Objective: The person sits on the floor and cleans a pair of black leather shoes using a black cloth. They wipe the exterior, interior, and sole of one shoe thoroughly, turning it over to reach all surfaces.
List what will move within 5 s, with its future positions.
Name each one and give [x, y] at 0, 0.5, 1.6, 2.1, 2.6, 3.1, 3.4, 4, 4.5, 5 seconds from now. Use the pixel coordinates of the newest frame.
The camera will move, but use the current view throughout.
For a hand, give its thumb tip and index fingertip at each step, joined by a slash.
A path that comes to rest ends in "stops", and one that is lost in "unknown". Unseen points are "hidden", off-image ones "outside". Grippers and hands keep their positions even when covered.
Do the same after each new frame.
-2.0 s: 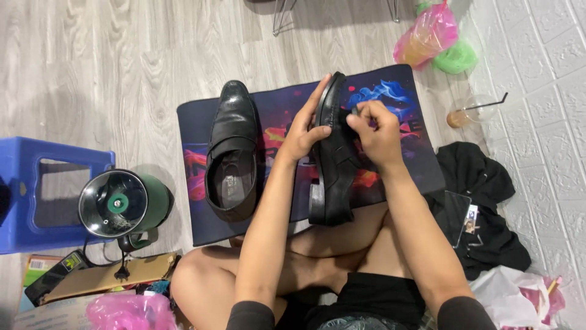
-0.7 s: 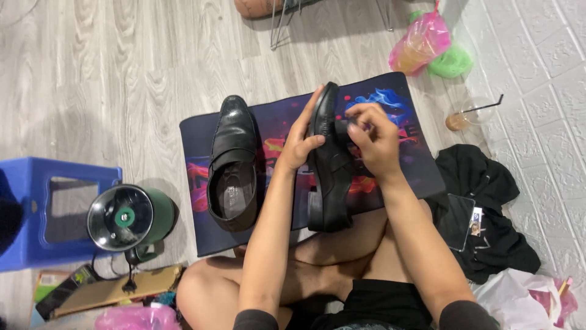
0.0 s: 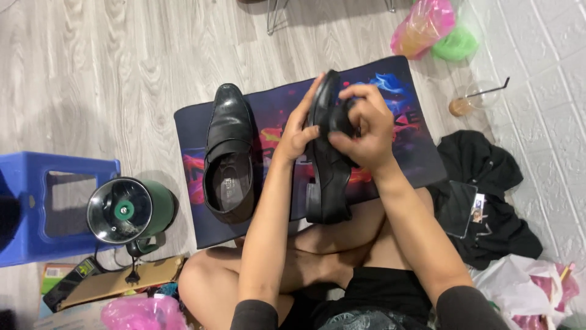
black leather loafer: [329, 152] [330, 148] [336, 149] [333, 149] [335, 154] [340, 151] [340, 152] [337, 153] [337, 149] [346, 151]
black oval shoe brush: [342, 119] [342, 109] [347, 90] [346, 105] [352, 98] [356, 79] [355, 79] [357, 84] [342, 86] [343, 101]
left hand: [325, 132]/[323, 76] [325, 127]/[320, 72] [330, 131]/[326, 76] [329, 130]/[323, 74] [332, 131]/[325, 78] [335, 138]/[336, 80] [335, 137]/[334, 80] [343, 138]/[337, 79] [340, 132]/[334, 78] [334, 116]/[334, 74]
right hand: [324, 132]/[356, 131] [337, 104]/[362, 118] [352, 76]/[355, 87] [354, 102]/[361, 119] [357, 82]/[365, 100] [363, 62]/[364, 70] [359, 61]/[364, 71] [355, 93]/[371, 75] [327, 109]/[340, 77] [344, 122]/[345, 96]

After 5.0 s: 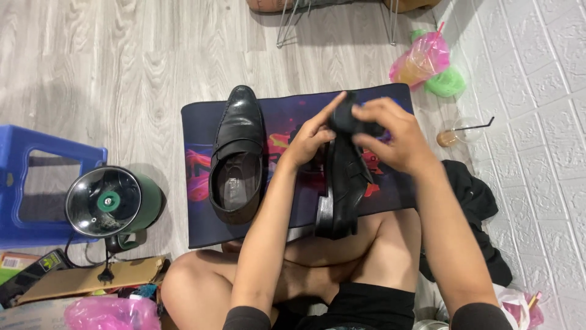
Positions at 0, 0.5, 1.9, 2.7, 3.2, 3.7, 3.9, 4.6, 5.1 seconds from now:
black leather loafer: [345, 167] [348, 167] [339, 168] [334, 166] [334, 169] [332, 168] [332, 167] [328, 178] [321, 188]
black oval shoe brush: [353, 118] [381, 106] [347, 167] [341, 164] [349, 145] [336, 163] [337, 171] [338, 170] [349, 157]
left hand: [339, 132]/[343, 92] [343, 134]/[346, 102] [338, 136]/[344, 106] [333, 141]/[342, 103] [333, 141]/[340, 104] [328, 143]/[338, 105] [325, 141]/[338, 104] [326, 146]/[338, 112] [327, 147]/[342, 118]
right hand: [352, 139]/[356, 114] [373, 126]/[386, 103] [323, 192]/[336, 169] [339, 204]/[336, 168] [337, 174]/[350, 141] [327, 198]/[328, 161] [333, 206]/[328, 169] [331, 203]/[317, 160] [327, 192]/[330, 134]

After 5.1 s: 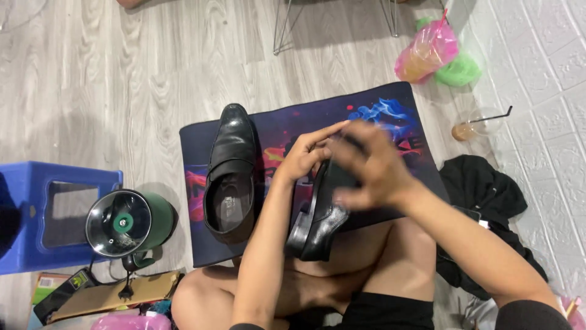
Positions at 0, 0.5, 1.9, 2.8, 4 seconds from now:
black leather loafer: [327, 196] [329, 192] [330, 165] [325, 179] [327, 179]
black oval shoe brush: [346, 165] [350, 142] [397, 134] [370, 130] [366, 150]
left hand: [329, 153]/[342, 122] [325, 150]/[337, 121] [305, 168]/[310, 143] [310, 164]/[325, 148] [311, 165]/[326, 146]
right hand: [327, 202]/[324, 144] [326, 162]/[332, 123] [438, 135]/[396, 114] [358, 157]/[367, 112] [353, 187]/[356, 131]

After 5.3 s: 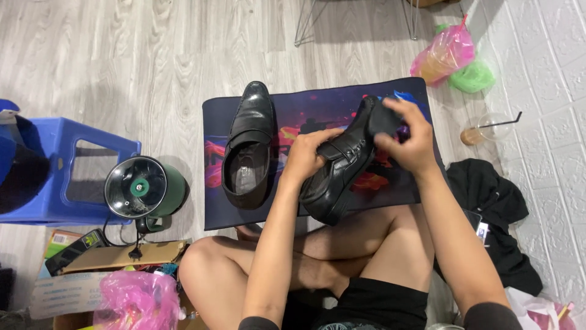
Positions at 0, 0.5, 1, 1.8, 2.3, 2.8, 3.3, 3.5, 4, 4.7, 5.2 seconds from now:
black leather loafer: [342, 162] [344, 162] [342, 164] [343, 165] [347, 163] [347, 158] [347, 157] [343, 162] [339, 150] stops
black oval shoe brush: [385, 121] [375, 143] [368, 162] [373, 158] [361, 179] [338, 202] [343, 198] [355, 185] [345, 189] [336, 194] [338, 189]
right hand: [372, 142]/[385, 104] [358, 175]/[372, 126] [348, 192]/[364, 143] [350, 186]/[375, 141] [343, 210]/[357, 161] [319, 236]/[325, 194] [324, 233]/[332, 183] [332, 212]/[351, 164] [325, 220]/[336, 174] [321, 230]/[323, 189] [322, 226]/[330, 181]

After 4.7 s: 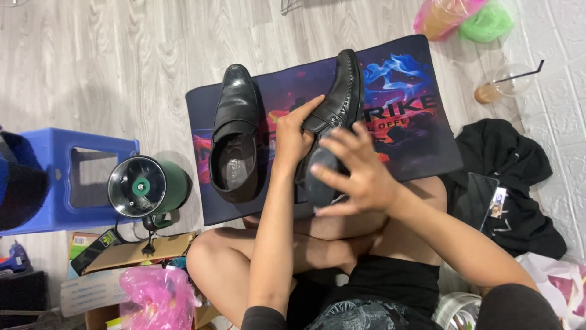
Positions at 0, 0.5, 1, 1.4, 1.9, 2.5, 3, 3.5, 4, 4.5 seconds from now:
black leather loafer: [331, 121] [329, 120] [328, 120] [331, 119] [330, 118] [329, 119] [328, 120] [323, 124] [322, 127] [323, 143]
black oval shoe brush: [324, 174] [327, 168] [332, 160] [320, 178] [321, 169] [317, 174] [329, 157] [339, 129] [336, 147] [354, 126]
right hand: [313, 212]/[309, 171] [314, 209]/[316, 162] [313, 193]/[324, 143] [305, 215]/[309, 172] [308, 207]/[313, 160] [307, 212]/[310, 166] [313, 196]/[321, 142] [319, 163]/[338, 109] [327, 192]/[326, 136] [339, 166]/[348, 111]

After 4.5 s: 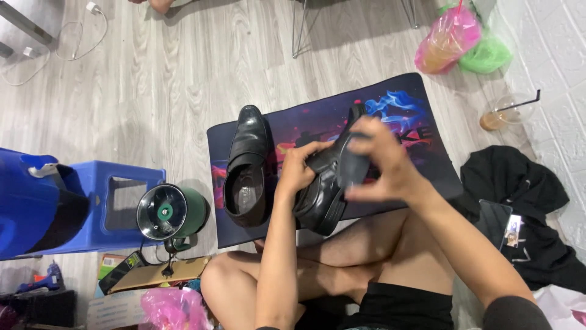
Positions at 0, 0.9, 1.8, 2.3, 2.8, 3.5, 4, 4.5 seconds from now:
black oval shoe brush: [353, 160] [361, 152] [357, 153] [358, 146] [351, 171] [345, 177] [338, 190] [319, 216]
right hand: [341, 196]/[347, 147] [351, 188]/[355, 137] [345, 187]/[351, 137] [341, 171]/[357, 128] [334, 198]/[350, 152] [325, 201]/[347, 160] [316, 216]/[339, 174] [298, 241]/[314, 204]

